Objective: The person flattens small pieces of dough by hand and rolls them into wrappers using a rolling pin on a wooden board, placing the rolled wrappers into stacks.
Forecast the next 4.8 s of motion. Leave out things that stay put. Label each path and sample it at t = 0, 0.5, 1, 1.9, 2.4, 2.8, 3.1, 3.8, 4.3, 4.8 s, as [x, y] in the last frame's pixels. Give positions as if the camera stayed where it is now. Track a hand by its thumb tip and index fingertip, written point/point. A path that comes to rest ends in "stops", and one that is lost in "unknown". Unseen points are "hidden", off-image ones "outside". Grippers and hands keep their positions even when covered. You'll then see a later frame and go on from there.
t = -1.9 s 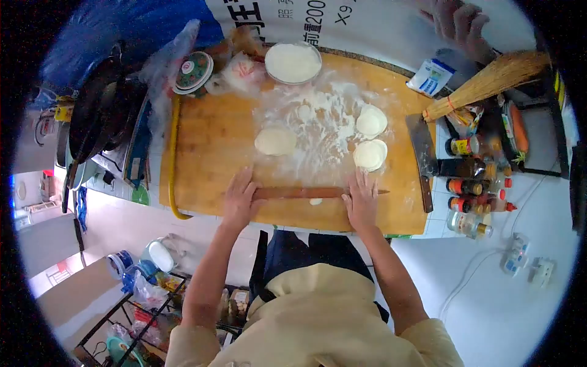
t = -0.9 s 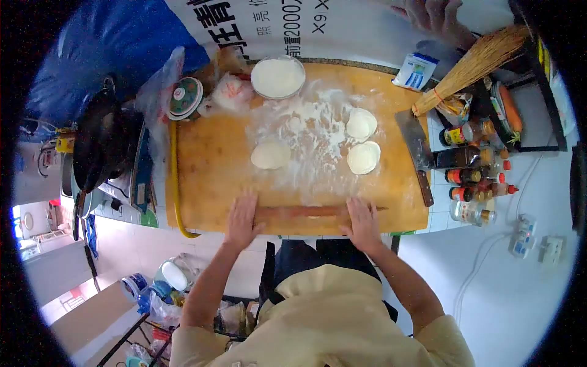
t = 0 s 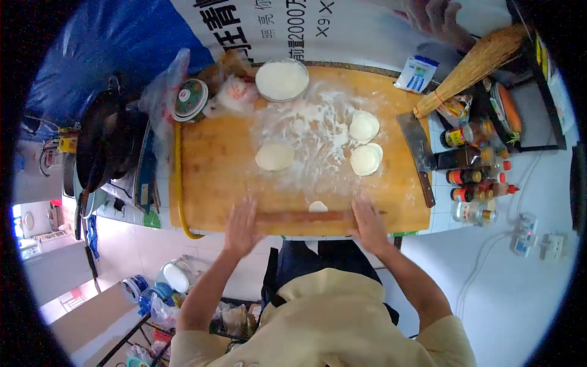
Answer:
wooden rolling pin: [305, 217] [304, 219] [302, 208] [300, 223] [299, 223] [301, 230] [302, 230] [302, 231] [304, 227] [307, 202]
small dough piece: [318, 209] [318, 209] [318, 209] [318, 209] [318, 209] [313, 206] [358, 132] [364, 126] stops
small dough piece: [300, 127] [300, 127] [300, 127] [300, 127] [300, 127] [300, 127] [300, 127] [316, 160] [311, 196] [318, 205]
left hand: [265, 233]/[253, 202] [261, 236]/[250, 206] [256, 219]/[243, 191] [254, 237]/[243, 208] [255, 226]/[252, 219] [260, 233]/[259, 229] [258, 239]/[257, 235] [263, 241]/[260, 237] [264, 230]/[263, 226] [269, 208]/[259, 185]
right hand: [349, 231]/[354, 202] [348, 230]/[349, 202] [346, 219]/[348, 190] [348, 240]/[345, 212] [335, 226]/[338, 204] [318, 203]/[320, 198] [359, 133]/[360, 130] [320, 161]/[318, 154] [313, 198]/[311, 192] [351, 200]/[355, 180]

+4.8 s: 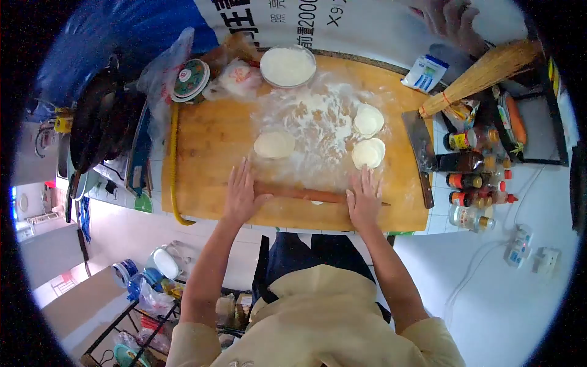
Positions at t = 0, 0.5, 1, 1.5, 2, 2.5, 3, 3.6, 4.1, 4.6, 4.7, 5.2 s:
wooden rolling pin: [305, 194] [305, 204] [304, 186] [300, 197] [300, 204] [301, 187] [299, 202] [297, 188] [299, 211] [298, 218] [300, 218] [304, 218]
small dough piece: [316, 200] [316, 200] [316, 200] [316, 200] [316, 200] [316, 200] [316, 200] [316, 200] [316, 195] [345, 150] [360, 129] [367, 120]
left hand: [264, 197]/[256, 173] [263, 208]/[253, 175] [261, 184]/[249, 152] [255, 196]/[243, 164] [252, 214]/[245, 183] [251, 186]/[240, 155] [254, 214]/[245, 183] [250, 190]/[239, 161] [249, 216]/[248, 210] [250, 227]/[248, 222] [249, 229]/[247, 224] [259, 230]/[257, 224]
right hand: [350, 194]/[355, 175] [342, 216]/[349, 190] [345, 192]/[354, 162] [342, 207]/[346, 179] [337, 215]/[340, 188] [336, 191]/[343, 162] [339, 209]/[339, 180] [332, 192]/[335, 163] [321, 196]/[326, 181] [349, 151]/[351, 146] [363, 129]/[365, 124] [318, 107]/[316, 97]

